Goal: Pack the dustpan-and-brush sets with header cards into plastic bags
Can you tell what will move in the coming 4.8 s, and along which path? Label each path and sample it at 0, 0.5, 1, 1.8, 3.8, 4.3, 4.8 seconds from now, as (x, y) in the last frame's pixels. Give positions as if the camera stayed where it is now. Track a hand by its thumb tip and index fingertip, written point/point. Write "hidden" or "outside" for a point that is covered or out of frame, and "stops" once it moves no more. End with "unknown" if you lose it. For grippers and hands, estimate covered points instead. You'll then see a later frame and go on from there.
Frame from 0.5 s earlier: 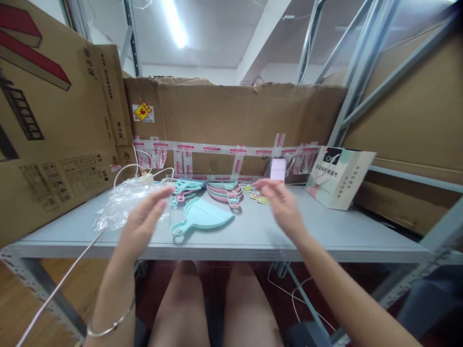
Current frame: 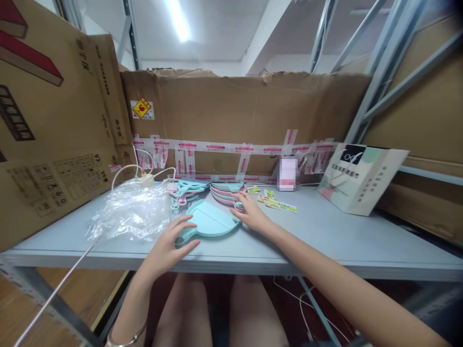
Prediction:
pink dustpan: (226, 195) (226, 194) (237, 193) (247, 193) (254, 187) (252, 191) (252, 191)
teal dustpan: (225, 200) (225, 198) (235, 198) (242, 197) hidden hidden hidden
pink dustpan: (225, 203) (225, 202) (235, 202) (242, 200) hidden hidden hidden
teal brush with blue bristles: (190, 187) (190, 187) (190, 187) (190, 187) (190, 187) (188, 186) (204, 169)
right hand: (232, 209)/(231, 197) (237, 207)/(232, 197) (251, 207)/(246, 200) (259, 206)/(257, 195) (228, 190)/(225, 189) (202, 187)/(198, 187) (205, 169)/(203, 170)

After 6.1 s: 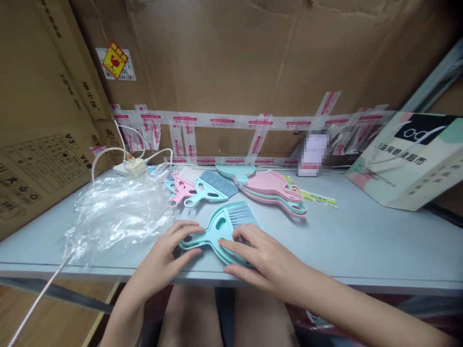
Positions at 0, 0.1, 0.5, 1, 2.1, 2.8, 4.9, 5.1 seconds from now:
teal dustpan: (230, 234) (232, 235) (231, 235) (232, 235) (223, 240) hidden (133, 203) (133, 203)
teal dustpan: (236, 173) (236, 173) (236, 173) (236, 173) (236, 173) (236, 173) hidden (236, 233)
teal brush with blue bristles: (226, 226) (227, 224) (228, 225) (229, 225) (218, 236) hidden (130, 203) (130, 203)
teal brush with blue bristles: (210, 189) (210, 189) (210, 189) (210, 189) (210, 189) (210, 189) hidden (202, 204)
left hand: (197, 247)/(203, 233) (196, 247)/(204, 237) (186, 246)/(201, 236) (188, 247)/(201, 239) (156, 268)/(169, 250) unknown
right hand: (226, 273)/(218, 248) (227, 284)/(215, 242) (230, 280)/(211, 241) (229, 272)/(211, 241) (303, 266)/(281, 259) (264, 232)/(251, 230) unknown

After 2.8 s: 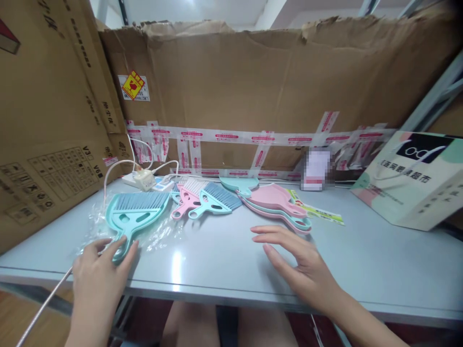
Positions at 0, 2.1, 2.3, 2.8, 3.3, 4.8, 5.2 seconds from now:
teal dustpan: (239, 184) hidden (240, 248) (237, 244) (235, 238) (243, 207) (246, 203)
teal brush with blue bristles: (214, 200) hidden (209, 218) (236, 241) (233, 233) (239, 206) (241, 203)

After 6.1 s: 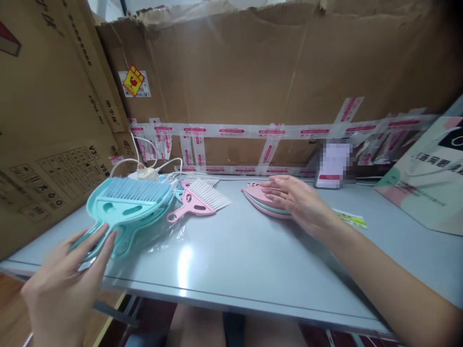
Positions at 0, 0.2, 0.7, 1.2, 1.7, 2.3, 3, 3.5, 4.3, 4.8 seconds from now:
teal dustpan: (128, 206) (131, 213) (138, 212) (134, 217) stops
pink dustpan: (259, 191) (265, 194) (267, 194) (267, 177) (222, 182) (234, 198) (236, 210) (236, 210) (233, 211) (236, 208)
teal brush with blue bristles: (128, 202) (131, 211) (139, 206) stops
pink brush with white bristles: (198, 200) (198, 200) (198, 200) (202, 201) (206, 210) (206, 210) (186, 174) (235, 212) (232, 213) (234, 209)
left hand: (114, 238)/(104, 224) (119, 236)/(113, 229) (149, 224)/(138, 210) (190, 212)/(188, 199) (211, 188)/(210, 183) (197, 182)/(198, 195) (190, 193)/(184, 200) (230, 231)/(223, 233) (224, 214)/(221, 212) (231, 235)/(229, 230)
right hand: (274, 178)/(273, 181) (268, 184)/(268, 185) (280, 204)/(272, 205) (282, 189)/(278, 193) (231, 208)/(228, 209) (253, 208)/(249, 202) (252, 211)/(250, 207) (246, 213)/(244, 207) (243, 218)/(241, 205) (245, 215)/(245, 206)

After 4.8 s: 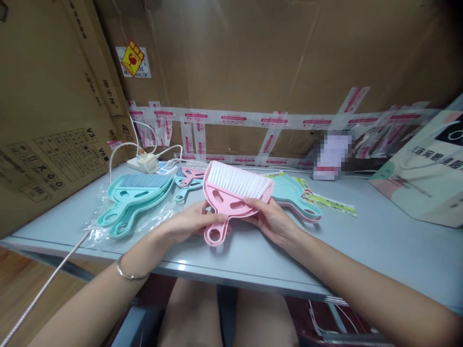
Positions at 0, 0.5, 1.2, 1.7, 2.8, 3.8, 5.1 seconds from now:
pink dustpan: (234, 193) (235, 193) (241, 186) (235, 182) (135, 184) (130, 186) (130, 186)
teal dustpan: (289, 191) (289, 191) (289, 191) (289, 191) (267, 183) (276, 174) (265, 170)
pink dustpan: (294, 208) (294, 208) (294, 208) (294, 208) (294, 208) (294, 208) (280, 184)
pink brush with white bristles: (233, 194) (233, 194) (239, 187) (234, 182) (136, 183) (131, 185) (131, 185)
pink brush with white bristles: (192, 173) (192, 173) (192, 173) (192, 173) (192, 173) (200, 171) (196, 151)
left hand: (230, 215)/(227, 213) (232, 221)/(227, 220) (231, 218)/(222, 199) (217, 215)/(213, 187) (118, 200)/(106, 198) (196, 180)/(193, 181) (187, 152)/(187, 157)
right hand: (243, 199)/(243, 190) (242, 199)/(244, 189) (248, 192)/(250, 184) (247, 192)/(245, 185) (272, 201)/(267, 203) (299, 183)/(302, 187) (322, 198)/(322, 197)

